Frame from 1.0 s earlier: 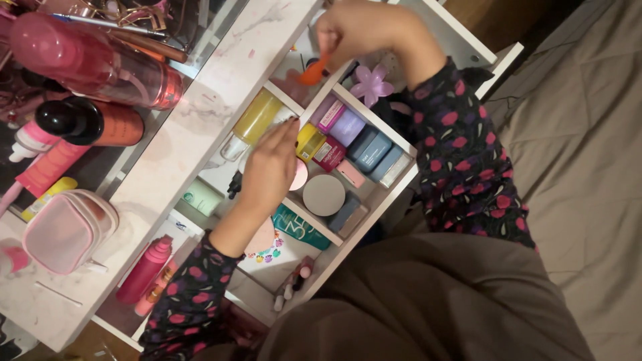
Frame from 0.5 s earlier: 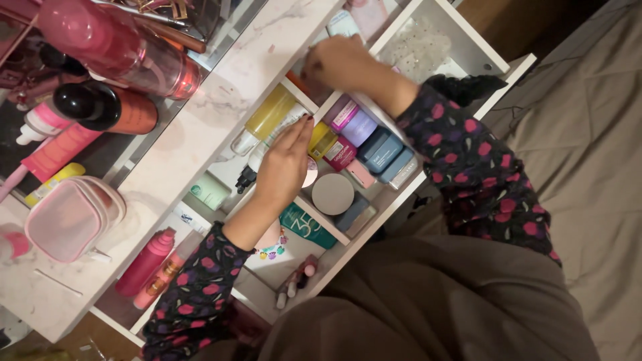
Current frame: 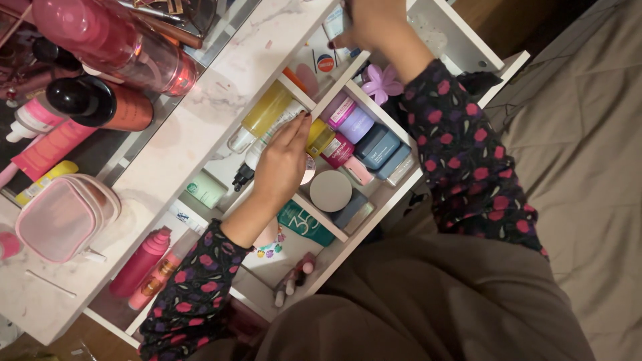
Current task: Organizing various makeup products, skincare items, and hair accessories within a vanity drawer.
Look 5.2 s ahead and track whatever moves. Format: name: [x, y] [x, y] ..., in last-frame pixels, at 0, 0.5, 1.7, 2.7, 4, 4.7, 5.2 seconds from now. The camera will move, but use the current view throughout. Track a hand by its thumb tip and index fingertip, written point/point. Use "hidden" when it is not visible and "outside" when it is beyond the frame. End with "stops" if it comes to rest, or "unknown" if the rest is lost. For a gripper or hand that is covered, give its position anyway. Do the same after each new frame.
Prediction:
white and pale blue packet: [336, 26] [326, 46] [266, 185] hidden hidden hidden hidden
pink pouch with dark stitching: [359, 12] [359, 12] [359, 12] [359, 12] [333, 4] [327, 11] [355, 64]
left hand: [300, 145]/[308, 117] [298, 148]/[307, 115] [283, 207]/[280, 188] [216, 130]/[220, 117] [218, 122]/[217, 111] [238, 162]/[210, 125] [320, 146]/[292, 82]
right hand: [333, 48]/[352, 19] [332, 54]/[343, 35] [297, 173]/[291, 163] [302, 85]/[293, 69] [342, 18]/[336, 8] [343, 12]/[347, 15] [369, 74]/[364, 34]

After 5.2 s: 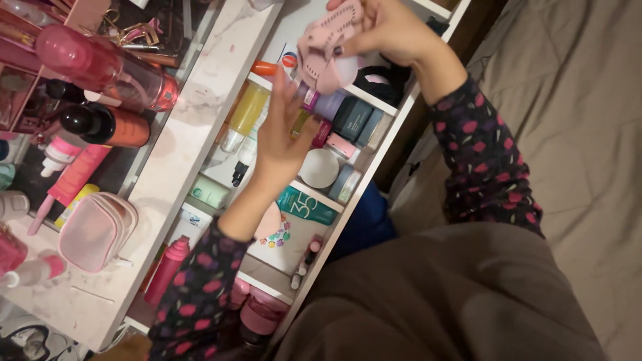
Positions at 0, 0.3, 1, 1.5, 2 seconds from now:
pink pouch with dark stitching: [330, 48] [372, 37] [425, 10] hidden hidden
left hand: [311, 122]/[276, 70] [344, 48]/[344, 23] [381, 28]/outside [384, 54]/[393, 42] [379, 61]/[383, 39]
right hand: [343, 50]/[330, 17] [379, 50]/[364, 18] [431, 11]/[434, 1] unknown

